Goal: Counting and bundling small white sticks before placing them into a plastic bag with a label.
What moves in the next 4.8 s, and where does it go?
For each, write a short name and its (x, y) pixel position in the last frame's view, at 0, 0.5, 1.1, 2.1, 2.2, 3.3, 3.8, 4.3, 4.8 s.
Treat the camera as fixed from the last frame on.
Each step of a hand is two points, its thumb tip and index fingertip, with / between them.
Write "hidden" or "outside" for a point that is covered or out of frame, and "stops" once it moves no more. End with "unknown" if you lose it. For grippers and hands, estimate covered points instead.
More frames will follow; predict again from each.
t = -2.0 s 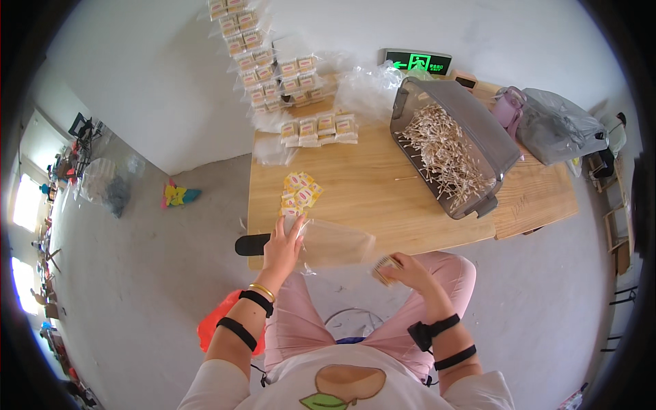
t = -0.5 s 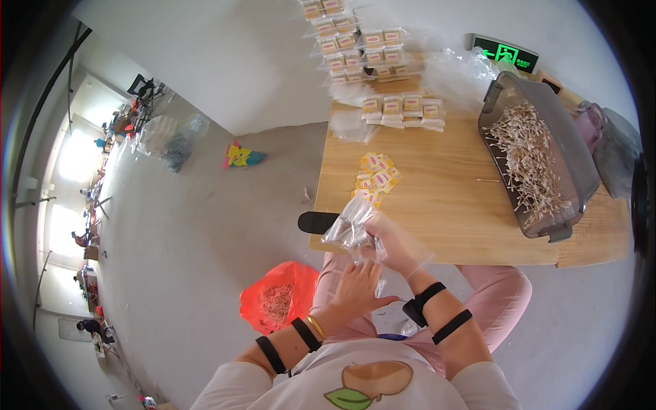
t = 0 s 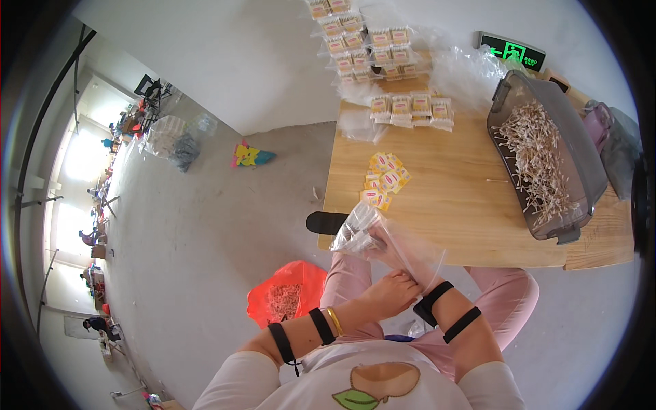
clear plastic zip bag: (390, 246) (394, 245) (393, 243) (389, 241) (388, 242) (409, 246) (409, 247) (411, 245) (410, 251)
labeled packet of cotton swabs: (355, 239) (361, 238) (358, 231) (352, 228) (351, 228) (374, 235) (378, 238) hidden hidden
left hand: (416, 299)/(417, 291) (345, 238)/(345, 228) (364, 246)/(348, 215) (362, 246)/(340, 211) (361, 248)/(335, 214) (386, 239)/(368, 205) (391, 244)/(387, 209) (396, 244)/(396, 213) (392, 242)/(391, 210)
right hand: (367, 253)/(369, 232) (370, 254)/(368, 233) (373, 245)/(376, 230) (375, 250)/(369, 241) (375, 250)/(369, 241) (394, 264)/(383, 257) (392, 263)/(385, 253) (400, 249)/(392, 236) (460, 250)/(435, 246)

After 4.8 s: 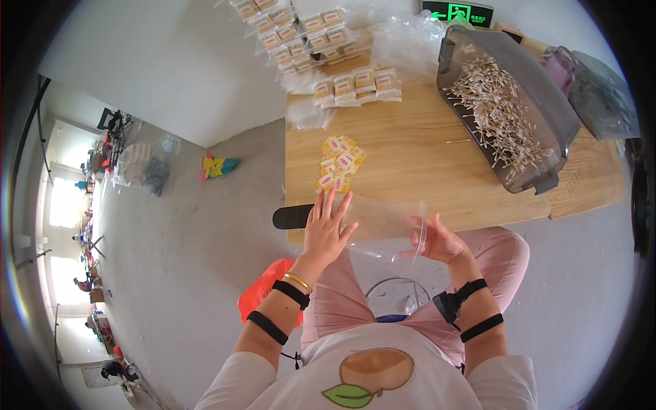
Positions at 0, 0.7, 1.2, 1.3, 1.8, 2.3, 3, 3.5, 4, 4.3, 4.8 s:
labeled packet of cotton swabs: (385, 80) (385, 80) (385, 80) (385, 80) (385, 80) (385, 80) (395, 83) (451, 173) (435, 237) (396, 224) (359, 215)
right hand: (430, 218)/(403, 219) (376, 239)/(359, 234) (368, 227)/(354, 223) (363, 224)/(348, 215) (357, 215)/(341, 205) (422, 165)/(421, 175) (390, 87)/(406, 91) (456, 184)/(466, 172) (432, 238)/(438, 232) (390, 226)/(399, 223) (360, 222)/(358, 212)

